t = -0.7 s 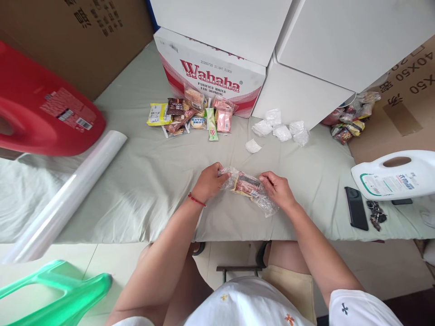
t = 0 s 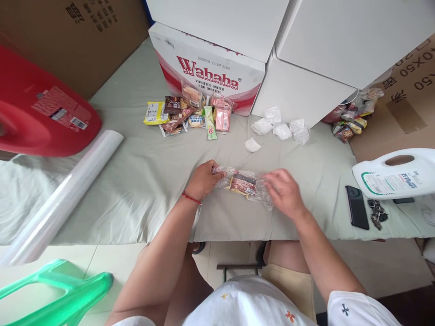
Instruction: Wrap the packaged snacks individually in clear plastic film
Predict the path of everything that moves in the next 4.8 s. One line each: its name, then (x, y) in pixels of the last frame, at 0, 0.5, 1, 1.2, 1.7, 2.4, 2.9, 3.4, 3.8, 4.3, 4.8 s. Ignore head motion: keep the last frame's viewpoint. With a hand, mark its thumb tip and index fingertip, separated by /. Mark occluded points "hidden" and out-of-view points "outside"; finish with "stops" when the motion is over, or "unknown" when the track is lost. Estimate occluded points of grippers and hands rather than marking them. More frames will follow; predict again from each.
yellow and brown snack packet in clear film: (243, 184) (246, 185) (248, 185) (251, 189) (252, 191) (247, 184) (243, 182) (246, 184) (245, 185) (245, 189) (247, 195)
left hand: (225, 173)/(218, 173) (244, 176)/(241, 177) (247, 187)/(248, 181) (247, 186)/(249, 179) (241, 185)/(249, 181) (241, 192)/(242, 197) (239, 181)/(236, 179) (238, 171)/(241, 175) (233, 167)/(240, 176) (242, 171)/(238, 182) (253, 186)/(252, 194)
right hand: (267, 182)/(261, 178) (243, 189)/(240, 174) (248, 188)/(239, 177) (250, 186)/(243, 176) (271, 196)/(263, 185) (250, 173)/(251, 179) (246, 174)/(248, 171) (253, 173)/(252, 180) (257, 173)/(253, 180) (255, 178)/(250, 175) (256, 200)/(251, 182)

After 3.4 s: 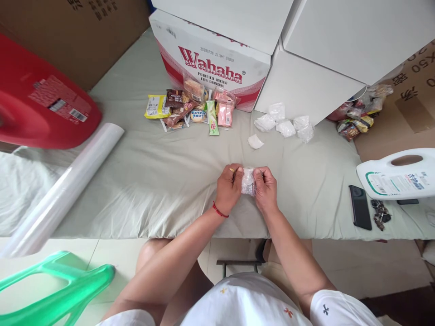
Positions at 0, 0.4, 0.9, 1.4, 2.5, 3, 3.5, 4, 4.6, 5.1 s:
yellow and brown snack packet in clear film: (248, 181) (247, 182) (247, 186) (249, 192) (289, 205) (412, 78) hidden hidden hidden hidden
clear plastic film sheet: (256, 141) (256, 141) (256, 141) (256, 141) (256, 141) (256, 141) (256, 141) (256, 141) (247, 155) (245, 160)
left hand: (240, 168)/(244, 171) (235, 163)/(243, 173) (245, 168)/(241, 179) (255, 183)/(254, 191) (266, 194)/(262, 197) (261, 194)/(261, 196) (251, 192)/(258, 192) (241, 181)/(244, 183) (242, 162)/(239, 163) (236, 162)/(234, 165)
right hand: (256, 170)/(255, 177) (260, 170)/(256, 177) (258, 175)/(253, 172) (258, 198)/(253, 179) (294, 204)/(290, 199) (411, 103)/(408, 115) (325, 167)/(328, 168) (289, 150)/(288, 152) (249, 160)/(252, 161) (253, 164)/(254, 162)

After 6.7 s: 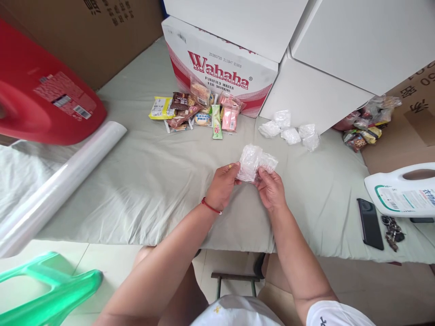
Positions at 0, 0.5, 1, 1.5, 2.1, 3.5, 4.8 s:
clear plastic film sheet: (255, 163) (255, 175) (262, 173) (257, 169) (249, 166) (241, 159) (245, 168)
left hand: (243, 163)/(242, 172) (250, 161)/(245, 176) (242, 158)/(242, 164) (239, 160)/(239, 159) (224, 149)/(218, 151) (253, 162)/(247, 171) (252, 154)/(245, 167)
right hand: (261, 168)/(259, 167) (262, 175)/(261, 177) (271, 177)/(270, 180) (275, 172)/(275, 175) (281, 165)/(283, 169) (260, 175)/(251, 174) (267, 175)/(265, 181)

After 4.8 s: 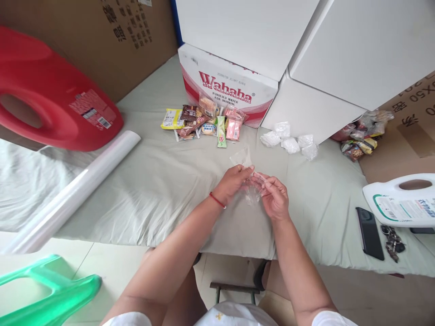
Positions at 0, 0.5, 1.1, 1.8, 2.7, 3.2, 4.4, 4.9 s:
clear plastic film sheet: (247, 175) (253, 171) (251, 178) (257, 188) (252, 184) stops
left hand: (254, 162)/(247, 174) (243, 160)/(240, 171) (227, 164)/(223, 177) (248, 190)/(250, 187) (222, 159)/(222, 163) (219, 158)/(221, 159) (214, 157)/(211, 154) (218, 169)/(225, 171)
right hand: (267, 181)/(266, 187) (286, 187)/(280, 183) (272, 166)/(273, 172) (272, 173)/(273, 179) (279, 185)/(278, 190) (275, 160)/(276, 164) (245, 210)/(237, 198) (222, 242)/(217, 223)

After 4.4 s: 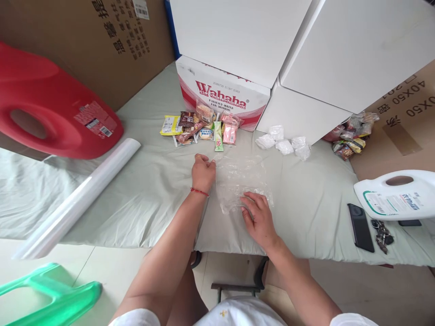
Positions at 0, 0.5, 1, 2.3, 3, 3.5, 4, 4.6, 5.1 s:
clear plastic film sheet: (243, 184) (246, 185) (227, 189) (206, 196) stops
light green snack bar packet: (218, 136) (218, 136) (218, 136) (202, 140) (241, 167) (236, 180) (233, 180) (233, 182) (243, 176)
dark red snack bar packet: (191, 132) (191, 132) (191, 132) (184, 135) (233, 173) (229, 182) (226, 182) (226, 185) (229, 174)
left hand: (212, 161)/(209, 159) (216, 172)/(222, 175) (225, 190)/(227, 193) (218, 187)/(223, 174) (214, 189)/(212, 164) (218, 199)/(218, 166) (219, 200)/(216, 168) (219, 201)/(214, 169) (219, 209)/(218, 173)
right hand: (243, 211)/(235, 199) (222, 242)/(216, 224) (241, 156)/(239, 159) (187, 134)/(198, 134) (240, 180)/(241, 175) (239, 190)/(239, 187) (235, 191)/(238, 186) (235, 192)/(238, 188) (249, 183)/(244, 179)

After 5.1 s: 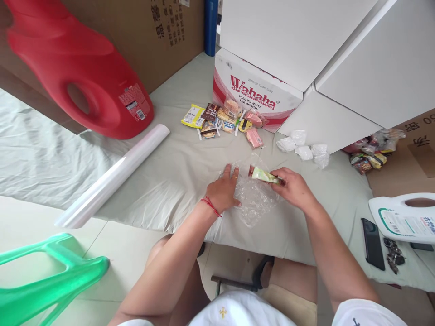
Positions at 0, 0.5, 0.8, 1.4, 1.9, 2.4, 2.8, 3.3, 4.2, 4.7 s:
light green snack bar packet: (264, 176) (249, 187) (249, 198) (244, 190) (246, 186) stops
dark red snack bar packet: (254, 172) (251, 196) (246, 195) (235, 194) hidden hidden hidden hidden hidden hidden
dark brown square snack packet: (211, 112) (211, 112) (211, 112) (211, 112) (211, 112) (211, 112) (211, 112) (211, 112) (221, 116) (247, 171)
left hand: (238, 205)/(239, 169) (235, 204)/(239, 169) (235, 205)/(238, 169) (233, 207)/(238, 169) (239, 200)/(239, 169) (238, 193)/(240, 172) (234, 189)/(238, 172) (229, 191)/(235, 170) (223, 186)/(229, 167) (226, 176)/(220, 170)
right hand: (271, 184)/(265, 179) (261, 185)/(249, 180) (260, 195)/(251, 193) (253, 188)/(245, 186) (260, 188)/(251, 179) (284, 185)/(281, 186) (233, 231)/(235, 224) (257, 183)/(255, 187) (224, 117)/(226, 117) (257, 171)/(250, 168)

